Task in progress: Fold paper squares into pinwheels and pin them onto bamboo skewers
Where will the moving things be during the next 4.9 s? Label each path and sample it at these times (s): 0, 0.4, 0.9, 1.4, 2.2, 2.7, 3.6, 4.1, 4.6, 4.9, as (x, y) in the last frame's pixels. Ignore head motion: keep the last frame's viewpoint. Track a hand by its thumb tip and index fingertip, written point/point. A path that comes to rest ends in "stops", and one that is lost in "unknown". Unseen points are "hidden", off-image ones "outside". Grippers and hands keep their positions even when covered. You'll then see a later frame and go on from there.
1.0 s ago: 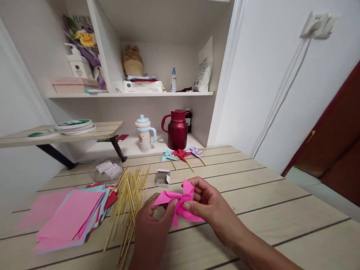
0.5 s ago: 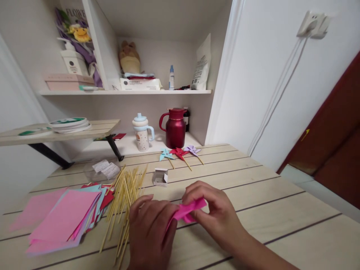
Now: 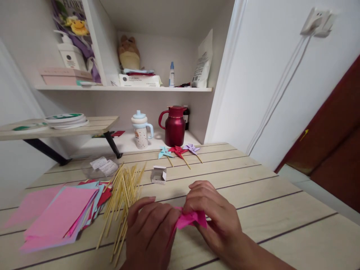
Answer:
bright pink paper pinwheel: (188, 218) (173, 196) (176, 200) (180, 192) (179, 199) (186, 221) (182, 218) (188, 220) (182, 195) (186, 190)
left hand: (171, 217)/(180, 214) (169, 195)/(170, 193) (175, 196)/(174, 195) (175, 196)/(177, 198) (169, 203)/(171, 200) (164, 216)/(175, 206) (166, 215)/(176, 212) (166, 218)/(179, 214) (183, 225)/(169, 186) (95, 178)/(105, 174)
right hand: (192, 212)/(186, 217) (174, 208)/(175, 184) (174, 201)/(176, 195) (182, 189)/(179, 186) (179, 201)/(184, 202) (185, 212)/(185, 215) (182, 215)/(183, 214) (185, 218)/(184, 218) (183, 193)/(187, 196) (186, 189)/(194, 191)

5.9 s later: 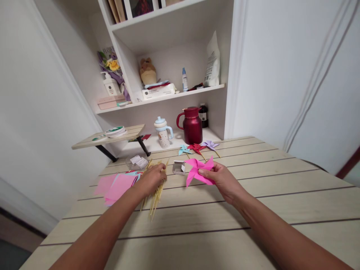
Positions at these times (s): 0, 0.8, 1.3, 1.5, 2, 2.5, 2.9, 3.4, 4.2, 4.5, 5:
bright pink paper pinwheel: (199, 170) (196, 173) (213, 157) (230, 146) (225, 150) (222, 153) (210, 163) (199, 176) (203, 177) stops
bamboo skewer: hidden hidden (183, 166) (191, 174) (196, 172) (198, 176) (184, 177) (181, 176) (180, 178) stops
right hand: (198, 170)/(200, 170) (197, 172)/(199, 173) (213, 157)/(213, 156) (228, 146)/(228, 148) (225, 149)/(225, 149) (222, 152)/(221, 151) (210, 162)/(212, 161) (199, 174)/(204, 175) (203, 174)/(205, 177) stops

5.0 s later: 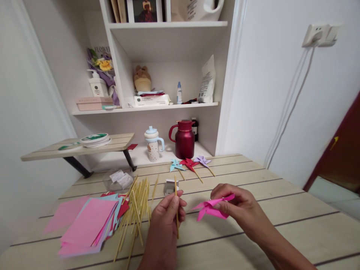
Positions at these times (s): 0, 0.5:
bright pink paper pinwheel: (213, 207) (223, 200)
bamboo skewer: (177, 208) (180, 195)
right hand: (212, 201)/(215, 206) (221, 196)/(218, 197)

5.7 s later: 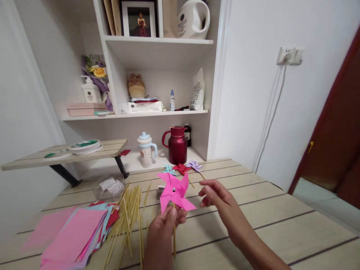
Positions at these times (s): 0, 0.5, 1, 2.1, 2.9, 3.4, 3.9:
bright pink paper pinwheel: (174, 191) (165, 190) (168, 191) (168, 187) (165, 192) (164, 191) (170, 183)
bamboo skewer: (174, 223) (172, 223) (173, 225) (175, 219) (174, 226) (174, 226) (175, 215)
left hand: (178, 204)/(182, 209) (173, 205)/(176, 205) (172, 207)/(176, 205) (161, 201)/(162, 207) (149, 197)/(148, 202) (141, 194)/(145, 194) (172, 205)/(167, 208)
right hand: (206, 186)/(203, 184) (174, 242)/(173, 240) (175, 250)/(177, 243) (176, 241)/(180, 238) (178, 250)/(180, 246) (176, 250)/(180, 245) (175, 237)/(180, 233)

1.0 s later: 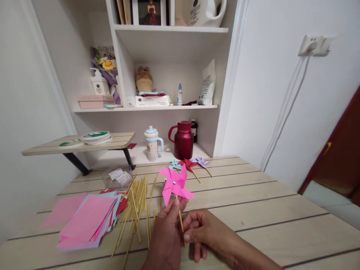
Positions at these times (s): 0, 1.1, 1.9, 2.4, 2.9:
bright pink paper pinwheel: (175, 183) (175, 179) (172, 184) (171, 183) (177, 176)
bamboo skewer: (180, 215) (182, 210) (181, 217) (180, 216) (182, 206)
left hand: (179, 198)/(182, 197) (168, 192)/(169, 198) (157, 188)/(155, 193) (150, 184)/(152, 185) (179, 197)/(174, 200)
right hand: (182, 238)/(183, 232) (183, 230)/(186, 228) (185, 238)/(187, 235) (183, 238)/(187, 234) (182, 226)/(187, 224)

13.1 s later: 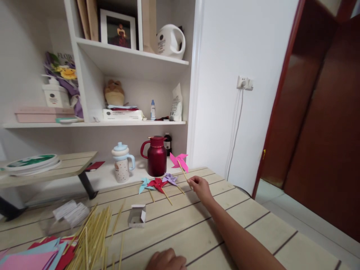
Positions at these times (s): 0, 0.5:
bright pink paper pinwheel: (179, 160) (163, 160)
bamboo skewer: (185, 175) (170, 178)
right hand: (187, 181)/(188, 179) (172, 185)/(176, 191)

